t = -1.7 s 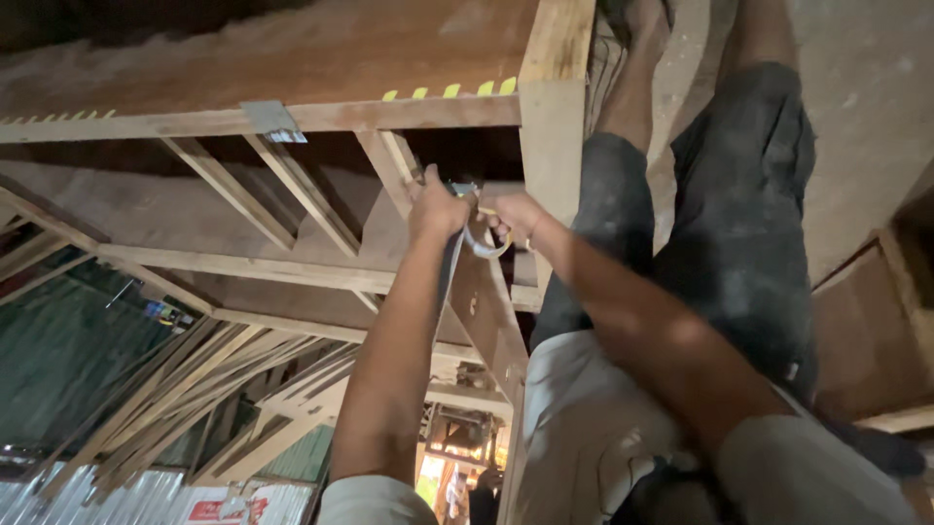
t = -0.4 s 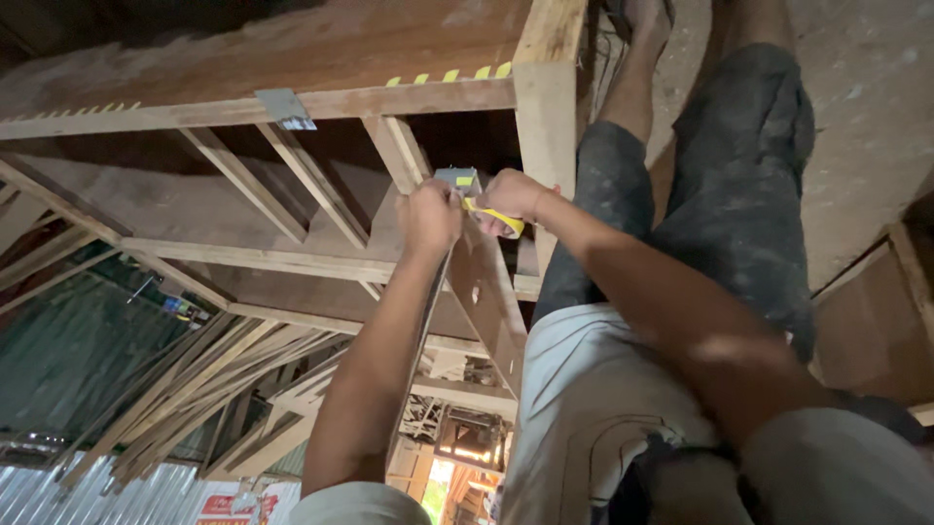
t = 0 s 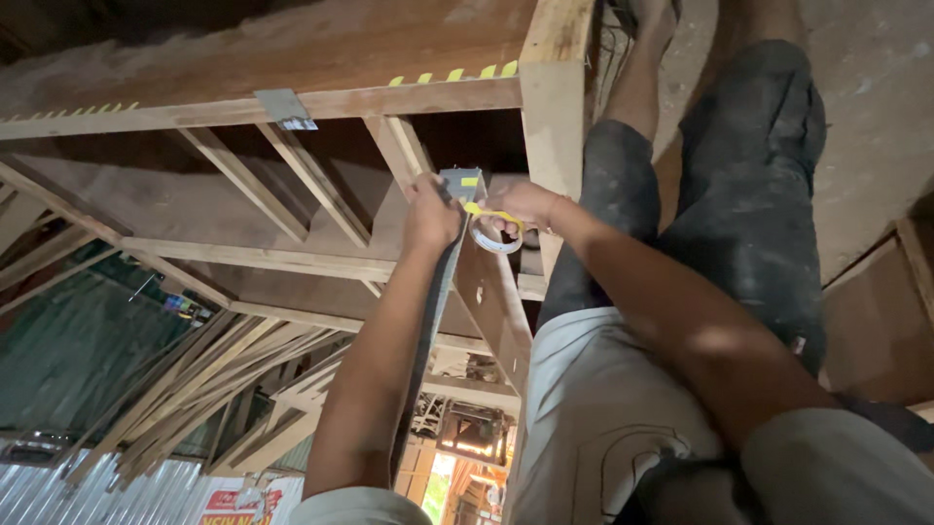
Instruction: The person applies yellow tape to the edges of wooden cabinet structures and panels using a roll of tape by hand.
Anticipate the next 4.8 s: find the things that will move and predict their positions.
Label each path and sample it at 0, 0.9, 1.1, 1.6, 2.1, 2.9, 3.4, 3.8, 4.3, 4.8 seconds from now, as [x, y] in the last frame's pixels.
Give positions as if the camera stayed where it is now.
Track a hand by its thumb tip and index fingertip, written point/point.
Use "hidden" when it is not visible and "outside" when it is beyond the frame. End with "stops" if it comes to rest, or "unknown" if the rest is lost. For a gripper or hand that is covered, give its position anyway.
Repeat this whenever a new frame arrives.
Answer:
roll of yellow tape: [498, 232] [510, 212] [496, 215] [500, 257] [488, 268] [513, 255] [487, 247] [493, 269] [485, 285] [470, 295]
left hand: [454, 202]/[434, 180] [474, 200]/[453, 165] [473, 194]/[472, 186] [447, 223]/[441, 226] [470, 239]/[427, 193] [468, 256]/[451, 213] [468, 226]/[467, 215] [448, 246]/[440, 242] [438, 251]/[430, 254] [439, 254]/[413, 227]
right hand: [480, 204]/[485, 221] [506, 201]/[500, 204] [490, 215]/[479, 214] [477, 232]/[484, 250] [475, 243]/[477, 258] [502, 239]/[499, 245] [483, 248]/[466, 239] [476, 258]/[469, 263] [463, 263]/[468, 276] [462, 271]/[452, 285]

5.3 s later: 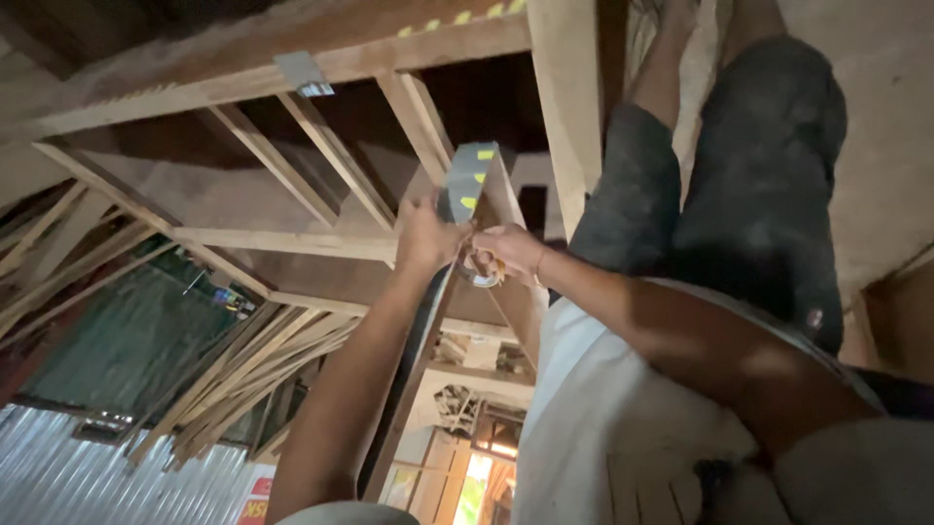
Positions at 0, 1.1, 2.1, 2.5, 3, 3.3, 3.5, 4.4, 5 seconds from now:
roll of yellow tape: [485, 264] [482, 245] [487, 273] [473, 269] [469, 252] [467, 241] [465, 232] [477, 273] [501, 290]
left hand: [475, 225]/[434, 184] [421, 286]/[360, 269] [479, 280]/[423, 252] [456, 251]/[400, 235] unknown
right hand: [475, 243]/[473, 252] [487, 252]/[478, 249] [445, 246]/[444, 239] [433, 240]/[432, 235] [449, 225]/[441, 210] unknown

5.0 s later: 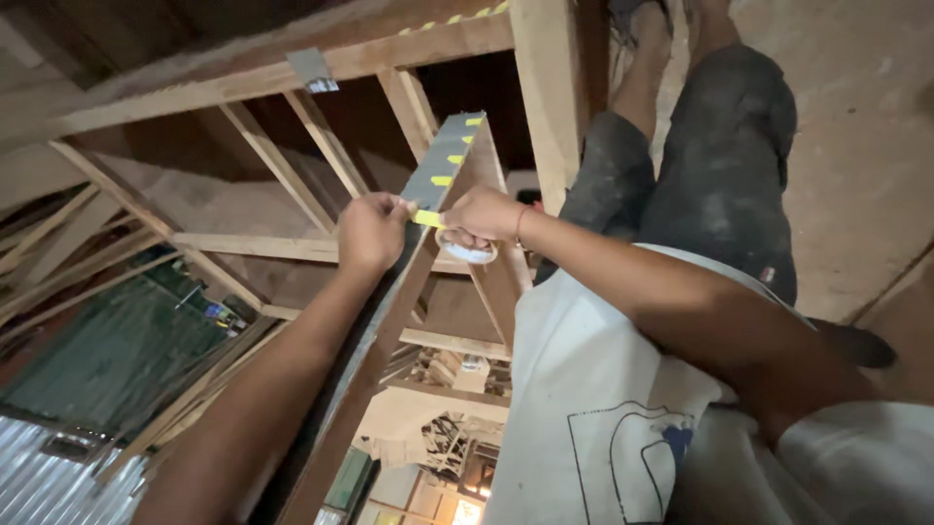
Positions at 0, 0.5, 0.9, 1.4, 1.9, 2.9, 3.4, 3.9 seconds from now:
roll of yellow tape: [467, 242] [467, 240] [468, 249] [457, 254] [477, 257] [420, 225] [451, 281] [441, 286]
left hand: [413, 200]/[406, 207] [424, 203]/[408, 200] [419, 207]/[390, 186] [443, 216]/[402, 171] [445, 235]/[406, 184] [401, 199]/[399, 198] [399, 240]/[383, 241] [401, 244]/[378, 212]
right hand: [444, 215]/[458, 236] [450, 214]/[459, 229] [447, 220]/[450, 238] [446, 225]/[453, 241] [477, 222]/[470, 232] [424, 233]/[399, 220] [427, 253]/[446, 279] [433, 266]/[442, 288]

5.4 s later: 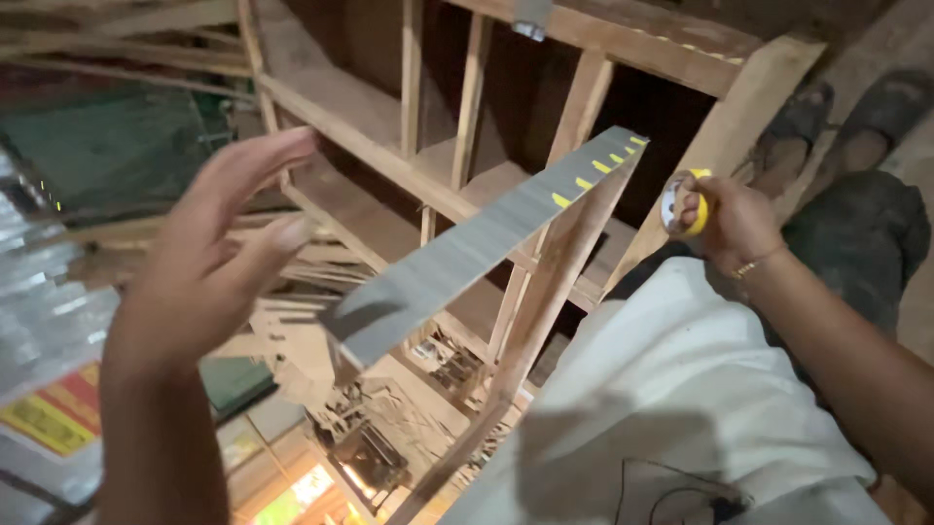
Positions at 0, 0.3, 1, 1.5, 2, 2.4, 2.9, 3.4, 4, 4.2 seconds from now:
roll of yellow tape: [686, 204] [677, 215] [690, 206] outside outside outside [573, 107] [626, 119] [659, 151] [675, 161]
wooden frame panel with grey laminate edge: [504, 233] [504, 233] [504, 233] [504, 233] [504, 233] [504, 233] [504, 233] [566, 274] [660, 309] [694, 318]
left hand: [304, 224]/[306, 136] [344, 325]/[363, 291] [314, 323]/[314, 283] [274, 291]/[289, 265] [194, 291]/[220, 254] [220, 251]/[232, 254] [314, 314]/[301, 344] [377, 380]/[426, 364] [513, 477]/[572, 474] [574, 498]/[624, 490]
right hand: [701, 181]/[689, 185] [695, 189]/[680, 204] [716, 176]/[699, 192] outside outside outside [525, 144]/[574, 142] [572, 163]/[616, 168] [599, 164]/[640, 174] [612, 171]/[647, 177]

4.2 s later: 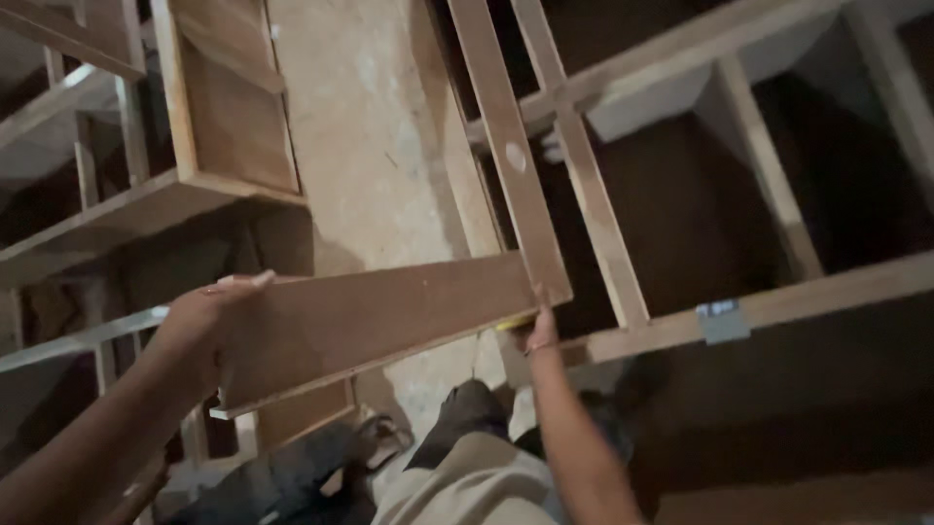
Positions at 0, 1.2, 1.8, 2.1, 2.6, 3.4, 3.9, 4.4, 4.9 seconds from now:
roll of yellow tape: [515, 321] hidden [605, 355] [604, 362] [621, 359] [722, 274] [734, 253] [657, 309] [552, 361]
wooden frame panel with grey laminate edge: [394, 324] [467, 336] [485, 335] [484, 338] [480, 331] [519, 338] [537, 327] [494, 330] [494, 330]
left hand: [262, 275]/[271, 293] [328, 321]/[347, 318] [370, 319]/[379, 325] [387, 312]/[393, 316] [387, 318]/[392, 325] [405, 333]/[401, 338] [421, 331]/[417, 337] [551, 415]/[544, 403] [545, 385]/[534, 382]
right hand: [542, 285]/[524, 287] [633, 315]/[627, 297] [605, 321]/[608, 322] [603, 335]/[608, 331] [616, 328]/[621, 335] [689, 274]/[703, 284] [703, 258]/[718, 258] [655, 337]/[659, 326] [567, 385]/[562, 376]

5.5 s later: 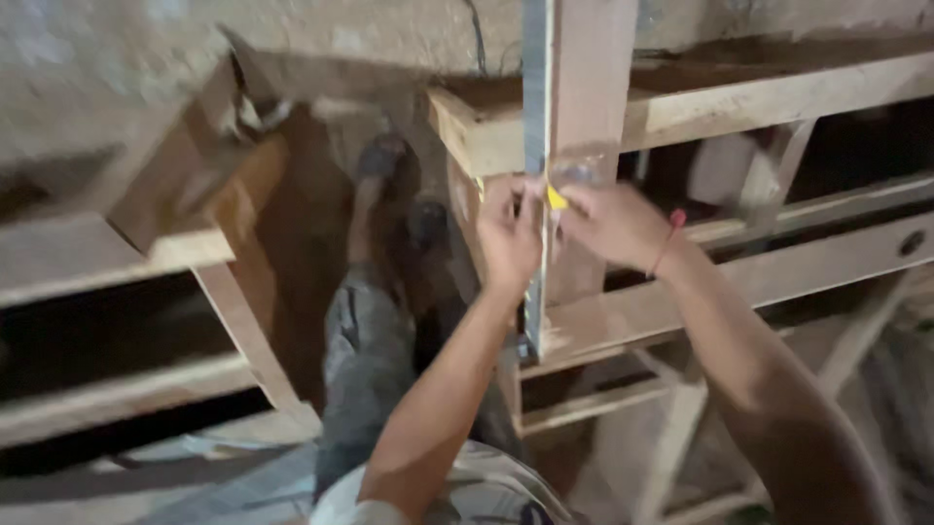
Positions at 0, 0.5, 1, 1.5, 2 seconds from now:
roll of yellow tape: [572, 187] [571, 124] [580, 124] [607, 152] [585, 146]
left hand: [540, 186]/[540, 186] [529, 117]/[534, 119] [534, 118]/[508, 100] [551, 122]/[519, 98] [553, 162]/[523, 131]
right hand: [556, 213]/[562, 206] [559, 127]/[590, 132] [571, 125]/[585, 133] [569, 116]/[582, 136] [582, 163]/[579, 163]

